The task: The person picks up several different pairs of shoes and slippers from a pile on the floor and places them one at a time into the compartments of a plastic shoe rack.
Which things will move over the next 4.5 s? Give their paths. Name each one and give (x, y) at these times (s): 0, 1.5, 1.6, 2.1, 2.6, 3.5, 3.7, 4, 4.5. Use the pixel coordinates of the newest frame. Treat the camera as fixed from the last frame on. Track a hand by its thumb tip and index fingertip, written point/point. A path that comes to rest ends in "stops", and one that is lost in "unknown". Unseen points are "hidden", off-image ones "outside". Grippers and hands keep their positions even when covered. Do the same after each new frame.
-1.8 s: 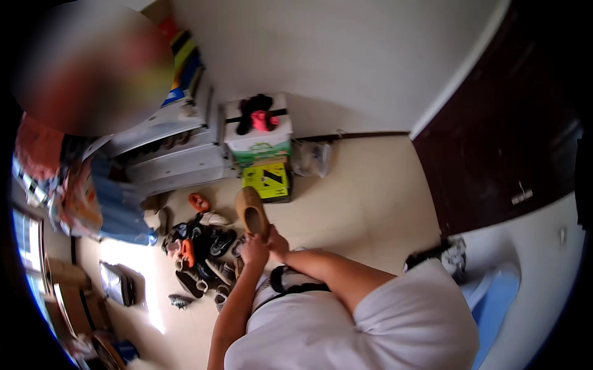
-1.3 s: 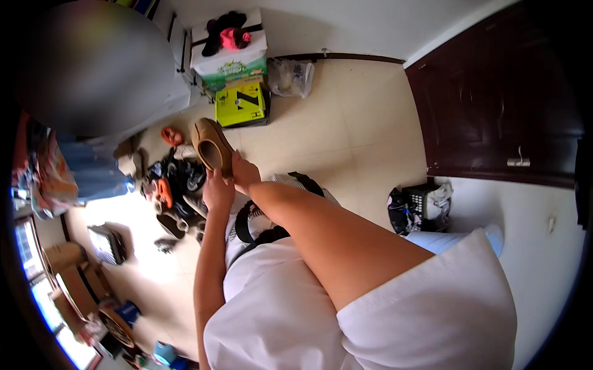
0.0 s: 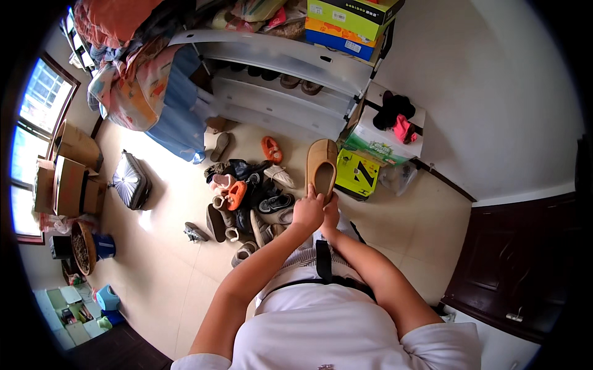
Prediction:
tan suede slipper: (322, 169) (339, 107) (328, 108) (333, 98) stops
left hand: (320, 208)/(317, 199) (343, 119)/(340, 113) (337, 120)/(330, 115) (338, 111)/(331, 105) (340, 113)/(334, 109) (307, 166)/(301, 155) (297, 179)/(292, 167) (290, 207)/(279, 192) (308, 222)/(288, 208)
right hand: (313, 200)/(331, 192) (329, 123)/(341, 121) (319, 120)/(333, 119) (323, 102)/(338, 98) (326, 101)/(341, 96) (322, 163)/(331, 152) (316, 177)/(322, 164) (306, 198)/(312, 181) (310, 224)/(308, 201)

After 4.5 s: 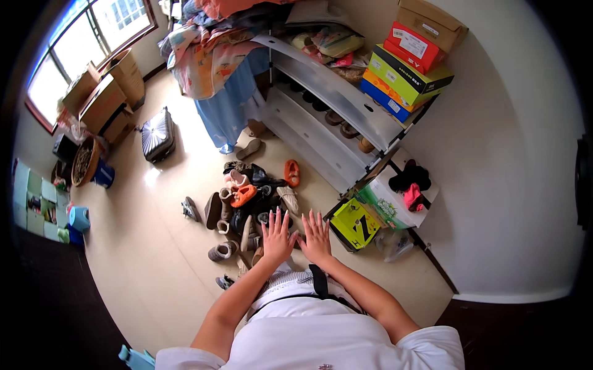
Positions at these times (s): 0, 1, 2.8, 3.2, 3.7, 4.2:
left hand: (297, 234)/(286, 214) (311, 289)/(299, 279) unknown
right hand: (298, 237)/(306, 216) (311, 290)/(310, 269) (249, 318)/(247, 302) (258, 304)/(256, 287) (275, 297)/(263, 284) (263, 286)/(256, 277)

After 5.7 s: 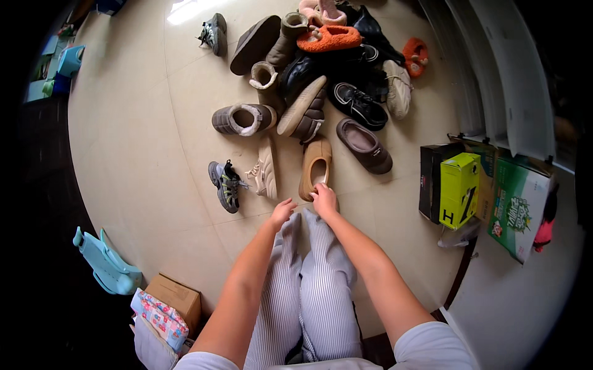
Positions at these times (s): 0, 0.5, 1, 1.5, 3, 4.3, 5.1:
tan suede slipper: (316, 167) (320, 222) (289, 296) (299, 318) (516, 236) (526, 112) (555, 96)
left hand: (296, 204)/(291, 200) (320, 247)/(319, 257) (293, 315)/(297, 322) (289, 324)/(293, 329) (469, 284)/(461, 282) (518, 145)/(493, 140) (562, 120)/(550, 107)
right hand: (313, 194)/(316, 189) (318, 266)/(319, 260) (289, 347)/(293, 338) (293, 359)/(294, 354) (484, 308)/(488, 305) (511, 185)/(518, 169) (540, 114)/(539, 122)

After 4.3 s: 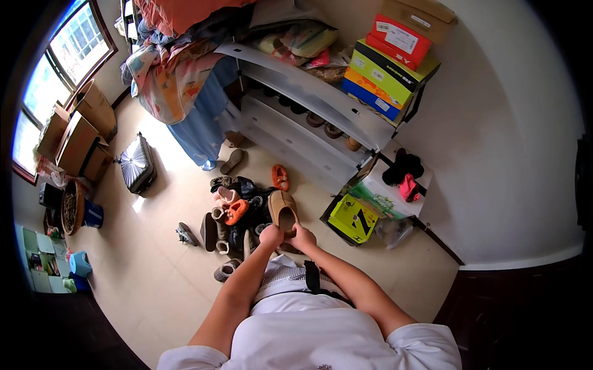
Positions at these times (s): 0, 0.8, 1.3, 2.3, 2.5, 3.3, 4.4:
tan suede slipper: (284, 212) (293, 184) (296, 148) (308, 166) (306, 162) (329, 164) hidden
left hand: (282, 230)/(278, 234) (288, 204)/(283, 205) (302, 172)/(297, 172) (306, 176)/(304, 182) (302, 174)/(302, 179) (323, 190)/(311, 175) (338, 171)/(337, 160)
right hand: (286, 242)/(294, 231) (283, 211)/(293, 205) (298, 178)/(299, 175) (315, 182)/(306, 181) (315, 181)/(307, 179) (325, 182)/(332, 182) (348, 160)/(348, 157)

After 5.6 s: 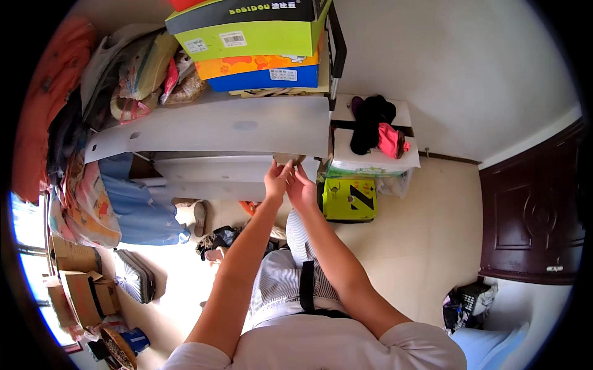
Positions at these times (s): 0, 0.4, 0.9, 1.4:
left hand: (290, 164)/(285, 158) (295, 150)/(293, 146) (294, 161)/(290, 154) (273, 250)/(267, 226)
right hand: (297, 172)/(296, 160) (299, 154)/(297, 143) (296, 156)/(292, 149) (274, 244)/(271, 229)

